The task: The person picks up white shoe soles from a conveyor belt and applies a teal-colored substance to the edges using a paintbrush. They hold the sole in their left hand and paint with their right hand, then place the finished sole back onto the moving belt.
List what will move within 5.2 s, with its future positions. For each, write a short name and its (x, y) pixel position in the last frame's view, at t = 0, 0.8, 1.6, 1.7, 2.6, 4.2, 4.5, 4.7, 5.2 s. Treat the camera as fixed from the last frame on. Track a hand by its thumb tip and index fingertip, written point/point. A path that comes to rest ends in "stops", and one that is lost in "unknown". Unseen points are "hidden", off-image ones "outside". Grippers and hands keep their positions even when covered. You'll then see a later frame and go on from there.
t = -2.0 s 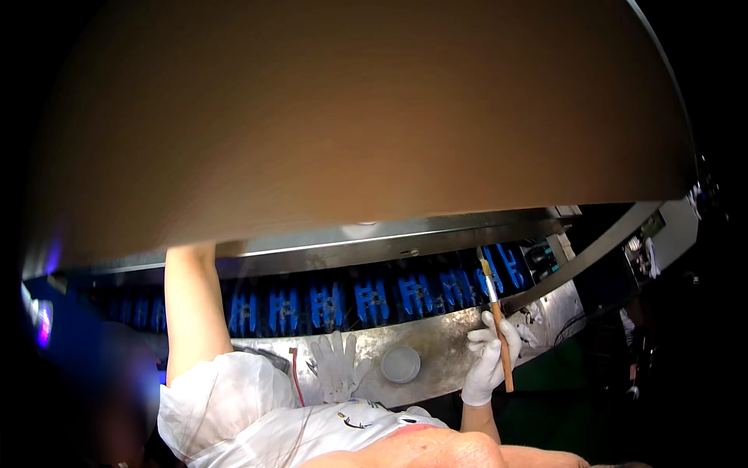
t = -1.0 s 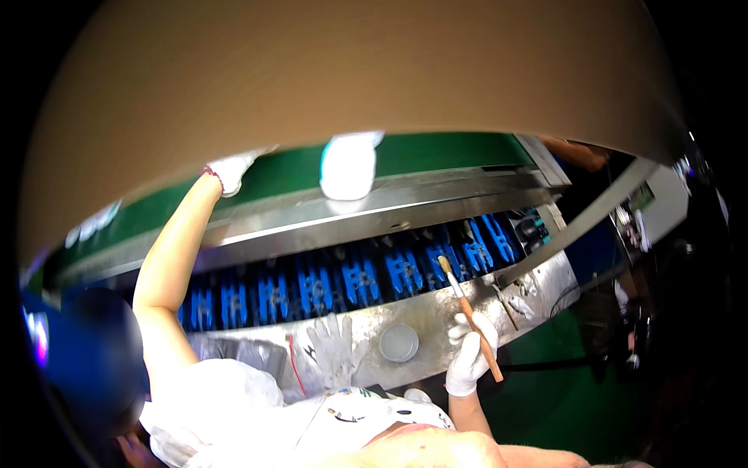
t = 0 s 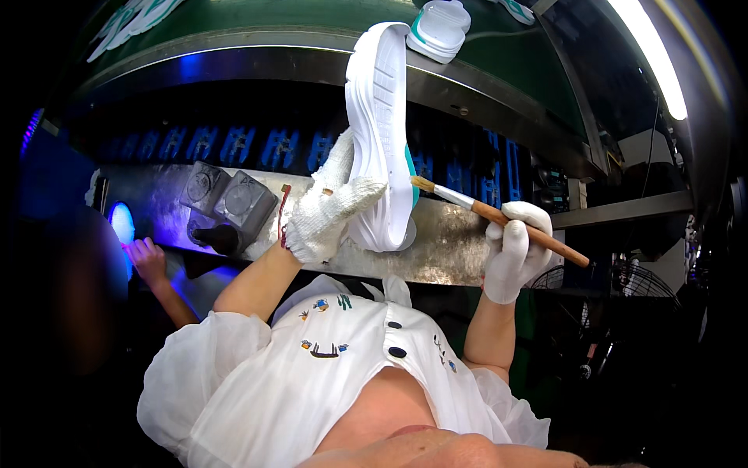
wooden-handled paintbrush: (497, 218) (474, 225) (508, 246) (501, 243) (498, 248) (445, 236) (427, 237) (421, 237) (429, 251)
white and teal shoe sole: (381, 138) (373, 148) (329, 54) outside hidden hidden hidden hidden hidden
white and teal shoe sole: (439, 29) (439, 29) (439, 29) (439, 29) (439, 29) (339, 5) (339, 8) (339, 11) (340, 19)
left hand: (381, 182)/(372, 130) (382, 197)/(368, 145) (268, 39)/(354, 38) outside outside (376, 15)/(370, 8) (330, 20)/outside (335, 29)/(335, 10) outside
right hand: (512, 220)/(511, 206) (460, 215)/(465, 204) (519, 251)/(516, 236) (512, 249)/(509, 236) (504, 249)/(503, 241) (446, 235)/(448, 228) (423, 237)/(423, 230) (416, 238)/(418, 231) (419, 245)/(423, 238)

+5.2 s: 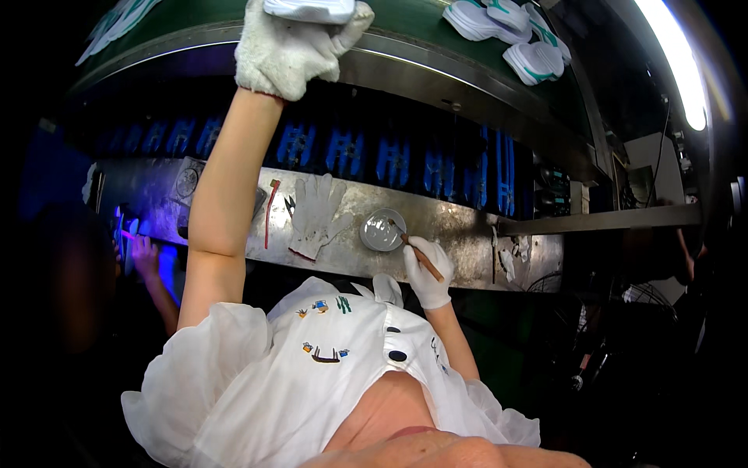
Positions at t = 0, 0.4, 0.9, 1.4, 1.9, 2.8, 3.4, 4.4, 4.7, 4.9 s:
wooden-handled paintbrush: (418, 254) (488, 227) (483, 190) (499, 137) (474, 189) (334, 149) (422, 186) (490, 223) (485, 219) (491, 202)
white and teal shoe sole: (310, 9) (350, 125) (367, 176) (364, 189) (345, 190) (296, 197) outside hidden hidden hidden
white and teal shoe sole: (473, 20) (473, 20) (473, 20) (473, 20) (473, 20) (473, 20) (473, 20) outside outside outside
left hand: outside (315, 126)/(374, 115) (359, 225)/(368, 170) (346, 243)/(367, 192) (304, 203)/(371, 190) (262, 172)/(329, 172) (146, 33)/(172, 10) (342, 17)/outside (298, 16)/(292, 5) outside
right hand: (408, 247)/(412, 241) (496, 230)/(493, 220) (497, 189)/(496, 176) (508, 128)/(504, 120) (472, 179)/(476, 169) (324, 179)/(325, 157) (418, 234)/(431, 192) (489, 247)/(497, 217) (495, 238)/(496, 208) (509, 213)/(497, 196)

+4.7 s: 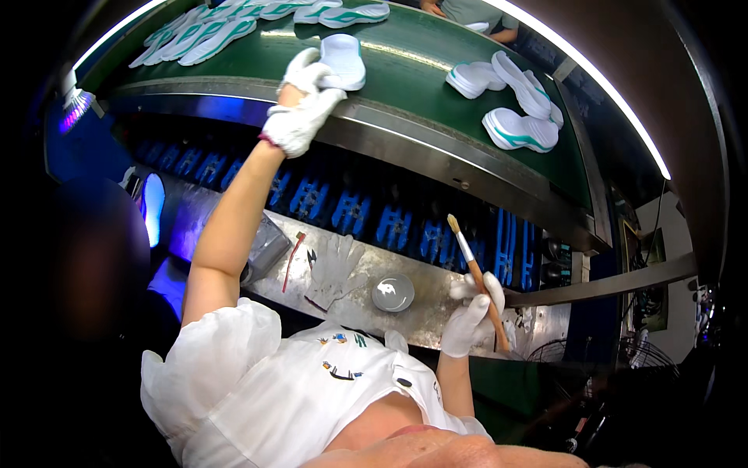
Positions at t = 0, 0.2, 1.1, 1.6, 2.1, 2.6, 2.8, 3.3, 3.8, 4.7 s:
wooden-handled paintbrush: (479, 281) (487, 267) (482, 255) (504, 228) (474, 262) (485, 272) (492, 279) (484, 284) (478, 285) (509, 260)
white and teal shoe sole: (341, 62) (325, 52) (388, 233) (390, 250) (370, 244) (229, 41) hidden hidden hidden hidden
white and teal shoe sole: (475, 78) (475, 78) (475, 78) (475, 78) (475, 78) (475, 78) (475, 78) (382, 64) (359, 60) (391, 206)
left hand: (334, 90)/(330, 79) (266, 49)/(313, 50) (373, 273)/(394, 229) (371, 291)/(393, 248) (334, 245)/(388, 246) (242, 52)/(278, 38) (393, 54)/(391, 38) (343, 66)/(327, 53) (381, 87)/(380, 75) (363, 218)/(400, 200)
right hand: (486, 297)/(489, 272) (502, 276)/(493, 261) (493, 252)/(490, 241) (506, 221)/(505, 215) (469, 255)/(472, 245) (496, 269)/(492, 260) (499, 275)/(496, 267) (491, 280)/(488, 274) (487, 282)/(482, 276) (522, 260)/(518, 249)

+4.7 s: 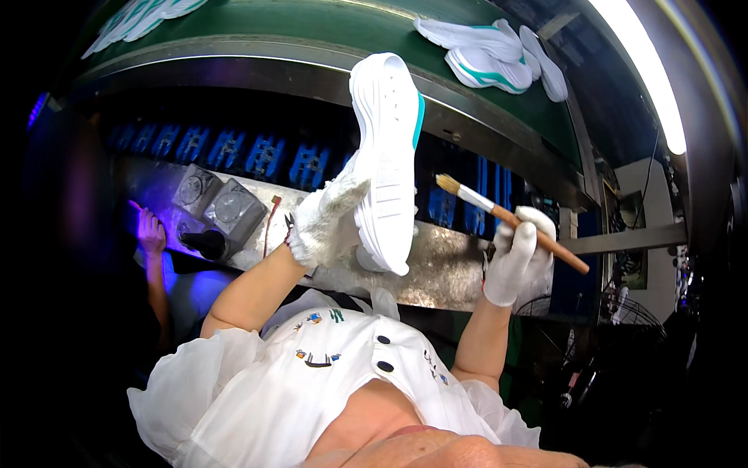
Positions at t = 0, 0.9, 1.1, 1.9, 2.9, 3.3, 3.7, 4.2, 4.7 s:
wooden-handled paintbrush: (512, 220) (525, 157) (509, 185) (501, 229) (477, 231) (469, 234) (472, 241) (499, 235) (489, 213)
white and teal shoe sole: (387, 161) (394, 204) (381, 200) outside outside outside outside hidden hidden
white and teal shoe sole: (470, 37) (470, 37) (470, 37) (470, 37) (328, 19) (295, 27) (298, 8) (339, 87) (380, 163)
left hand: (358, 175)/(394, 155) (366, 241)/(389, 206) (348, 214)/(394, 203) (290, 13)/(303, 0) (389, 48)/(368, 27) (315, 51)/(305, 24) outside (319, 125)/(352, 101) (375, 243)/(371, 181)
right hand: (526, 220)/(520, 208) (528, 150)/(522, 143) (506, 177)/(504, 167) (510, 224)/(503, 215) (482, 227)/(478, 221) (478, 228)/(473, 223) (479, 235)/(474, 229) (512, 232)/(505, 224) (497, 206)/(492, 198)

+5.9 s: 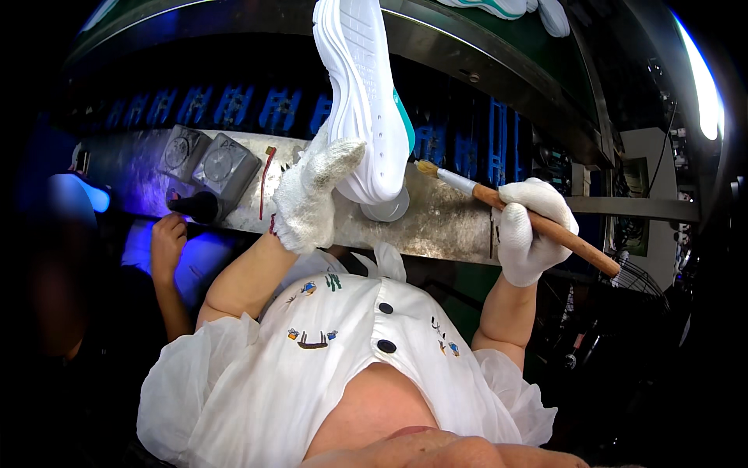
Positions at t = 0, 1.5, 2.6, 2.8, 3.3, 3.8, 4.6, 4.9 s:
wooden-handled paintbrush: (514, 211) (523, 178) (515, 205) (519, 195) (422, 210) (435, 215) (523, 202) (529, 180)
white and teal shoe sole: (365, 99) (319, 30) hidden hidden hidden hidden hidden hidden
white and teal shoe sole: (489, 6) (489, 6) outside outside hidden hidden (408, 125) (411, 143)
left hand: (354, 150)/(358, 116) (244, 62)/(358, 61) (440, 5)/outside outside outside outside (411, 196)/(395, 119) (413, 234)/(399, 142)
right hand: (503, 196)/(508, 187) (551, 194)/(536, 169) (529, 213)/(522, 199) (529, 200)/(524, 188) (419, 210)/(420, 203) (433, 210)/(431, 208) (542, 202)/(537, 188) (544, 179)/(539, 168)

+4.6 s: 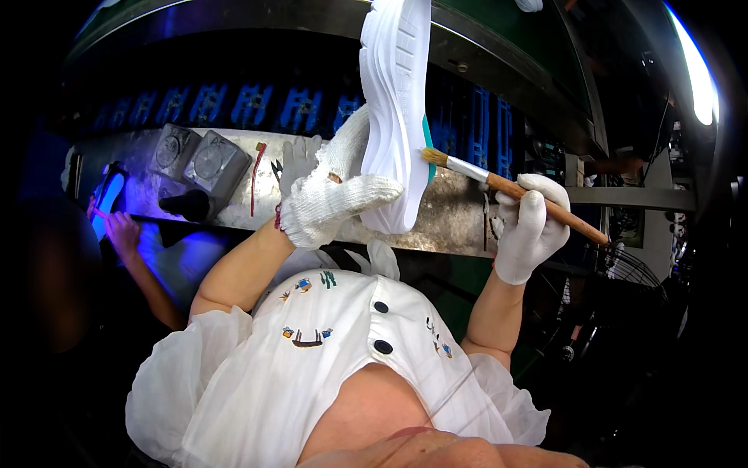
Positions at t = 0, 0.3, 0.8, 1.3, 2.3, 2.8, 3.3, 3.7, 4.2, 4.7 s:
wooden-handled paintbrush: (514, 191) (520, 167) (511, 189) (547, 206) (502, 206) (500, 216) (493, 212) (488, 212) (484, 204) (510, 185)
white and teal shoe sole: (395, 115) (398, 132) (374, 124) (328, 75) hidden hidden hidden hidden hidden hidden
white and teal shoe sole: outside outside outside outside outside outside outside outside outside (369, 30)
left hand: (399, 185)/(383, 110) (401, 223)/(387, 133) (385, 185)/(376, 119) (262, 91)/(367, 77) outside outside outside outside outside (333, 31)/(385, 37)
right hand: (534, 190)/(528, 176) (535, 166)/(529, 156) (507, 180)/(512, 169) (578, 220)/(568, 197) (514, 210)/(510, 200) (514, 220)/(508, 211) (506, 214)/(499, 206) (501, 213)/(494, 205) (499, 203)/(490, 195) (527, 188)/(518, 178)

